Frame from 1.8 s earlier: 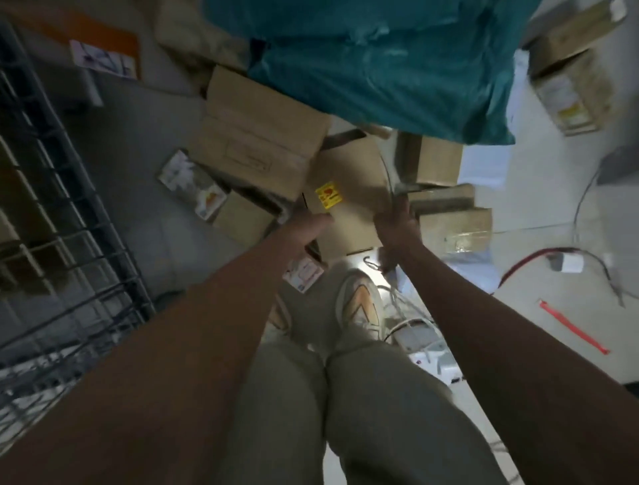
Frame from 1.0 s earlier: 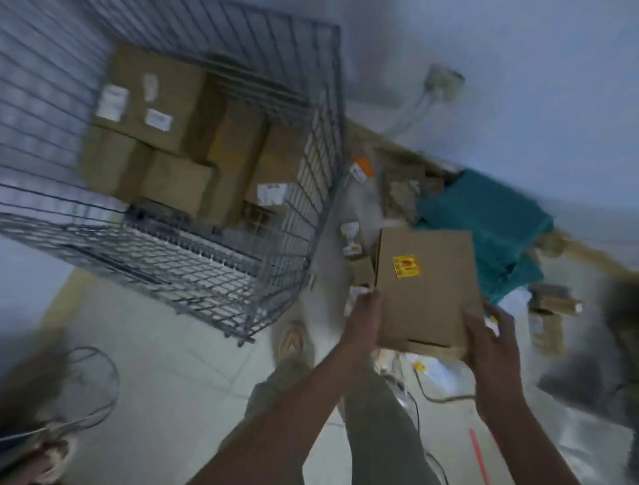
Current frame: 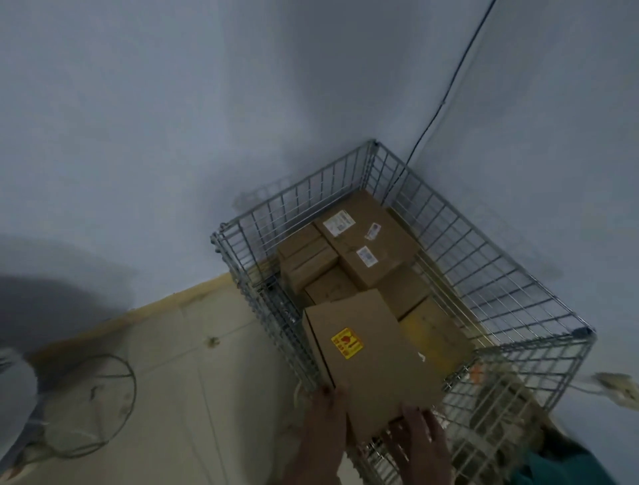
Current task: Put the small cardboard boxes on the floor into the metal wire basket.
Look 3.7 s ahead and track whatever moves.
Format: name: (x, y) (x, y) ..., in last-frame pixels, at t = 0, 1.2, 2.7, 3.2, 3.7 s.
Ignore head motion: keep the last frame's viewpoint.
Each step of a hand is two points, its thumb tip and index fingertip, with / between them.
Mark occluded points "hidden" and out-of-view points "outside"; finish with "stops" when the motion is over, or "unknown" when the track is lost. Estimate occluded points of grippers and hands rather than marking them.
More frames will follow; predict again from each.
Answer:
cardboard box with yellow fragile sticker: (371, 360) (338, 301) hidden (336, 299) (336, 299)
left hand: (343, 382)/(340, 389) (326, 309)/(325, 292) outside outside outside
right hand: (402, 401)/(414, 398) (358, 306)/(373, 298) outside outside outside

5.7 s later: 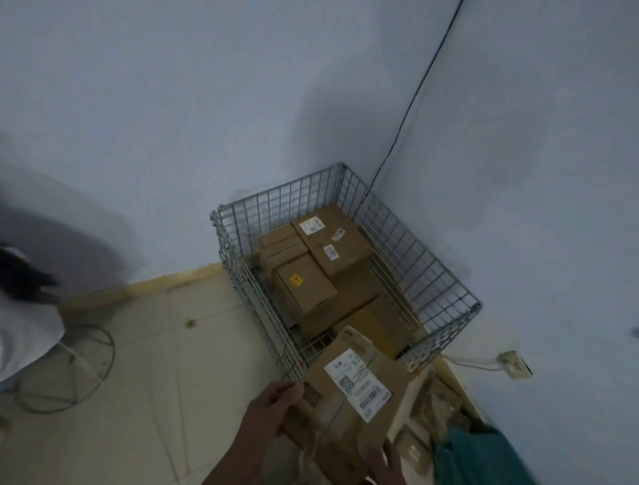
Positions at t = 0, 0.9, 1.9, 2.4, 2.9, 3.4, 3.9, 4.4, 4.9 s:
taped cardboard box with white shipping label: (347, 400) (374, 297) (364, 280) stops
left hand: (309, 389)/(306, 387) (333, 308)/(324, 305) (309, 312)/(317, 289) (316, 308)/(318, 293) (361, 334)/(355, 317) (418, 441)/(420, 413) outside outside (356, 472)/(354, 471)
right hand: (290, 410)/(304, 419) (380, 306)/(378, 311) (366, 290)/(366, 293) (360, 294)/(368, 304) (362, 316)/(362, 315) (427, 424)/(424, 406) outside outside (354, 468)/(362, 476)

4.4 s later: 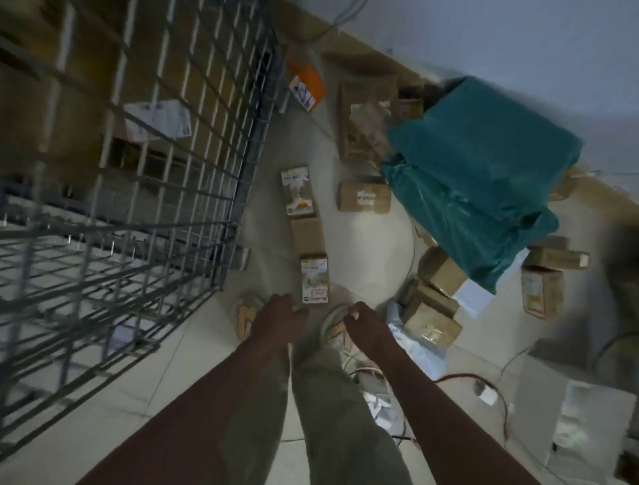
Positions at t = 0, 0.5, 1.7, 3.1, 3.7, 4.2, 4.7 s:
small box with red-stamped white label: (315, 279) (313, 281) hidden outside outside stops
left hand: (305, 310)/(294, 316) (305, 277)/(306, 275) unknown
right hand: (347, 315)/(349, 313) (302, 274)/(321, 268) unknown

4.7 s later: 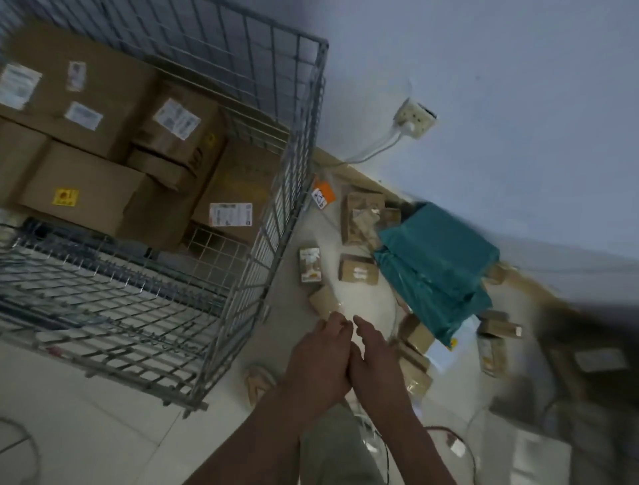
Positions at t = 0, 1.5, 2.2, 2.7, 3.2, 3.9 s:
small plain square cardboard box: (324, 301) (327, 301) (332, 302) (393, 254) (153, 214) (112, 220)
small oblong box with torn label remnants: (358, 271) (357, 275) (357, 302) (338, 275) (278, 193) (136, 171)
left hand: (346, 359)/(352, 329) (331, 296)/(310, 305) (327, 293)/(318, 305) (392, 271)/(364, 272) (85, 257)/(117, 246) (104, 240)/(106, 237)
right hand: (353, 346)/(353, 317) (352, 291)/(362, 265) (358, 297)/(356, 297) unknown

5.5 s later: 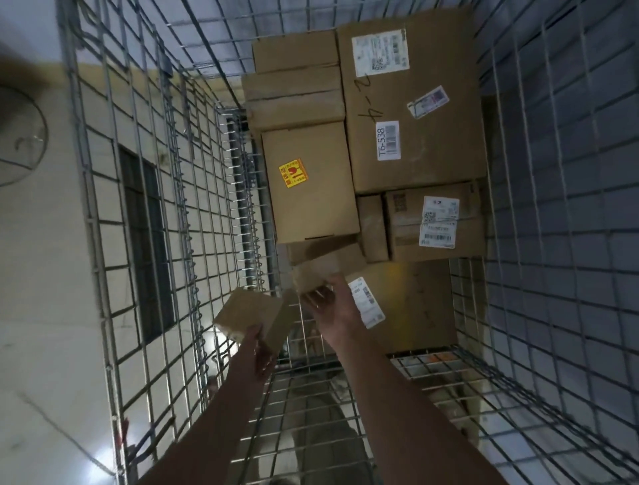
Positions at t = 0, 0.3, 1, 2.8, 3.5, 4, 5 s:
small plain square cardboard box: (255, 318) (264, 318) (297, 305) (444, 288) stops
small oblong box with torn label remnants: (329, 267) (327, 251) stops
small box with white and yellow label: (351, 380) (351, 380) (351, 380) (351, 380) (351, 380) (351, 380) outside
small worn taped cardboard box: (427, 436) (427, 436) (427, 436) (427, 436) (427, 436) (427, 436) outside
left hand: (264, 326)/(268, 333) (273, 324)/(278, 337) (309, 326)/(311, 336) (367, 355)/(366, 346) outside (351, 451)/(338, 420) outside
right hand: (319, 280)/(317, 278) (323, 259)/(324, 264) (334, 287)/(340, 287) (432, 319)/(429, 329) outside outside outside

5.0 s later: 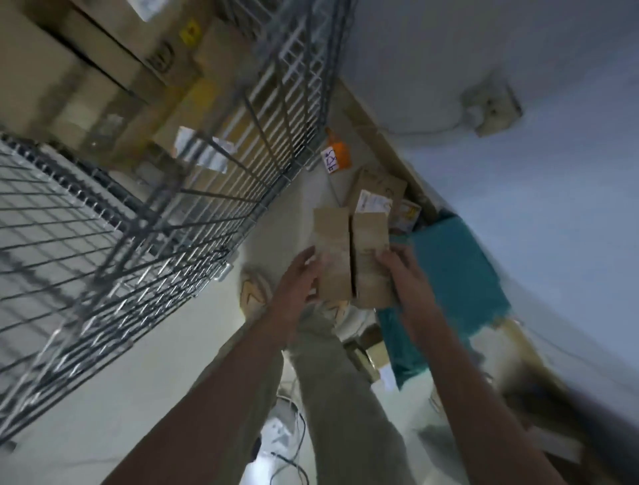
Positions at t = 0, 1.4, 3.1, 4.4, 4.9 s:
small box with white and yellow label: (332, 254) (115, 95) (174, 93) hidden hidden
small worn taped cardboard box: (372, 259) (134, 51) (170, 54) hidden hidden
left hand: (324, 257)/(319, 257) (123, 103)/(144, 121) (193, 127)/(183, 118) (390, 285)/(372, 258) (351, 241)/(345, 232)
right hand: (378, 253)/(379, 250) (133, 37)/(131, 49) (195, 54)/(203, 76) (391, 282)/(397, 258) (389, 228)/(394, 229)

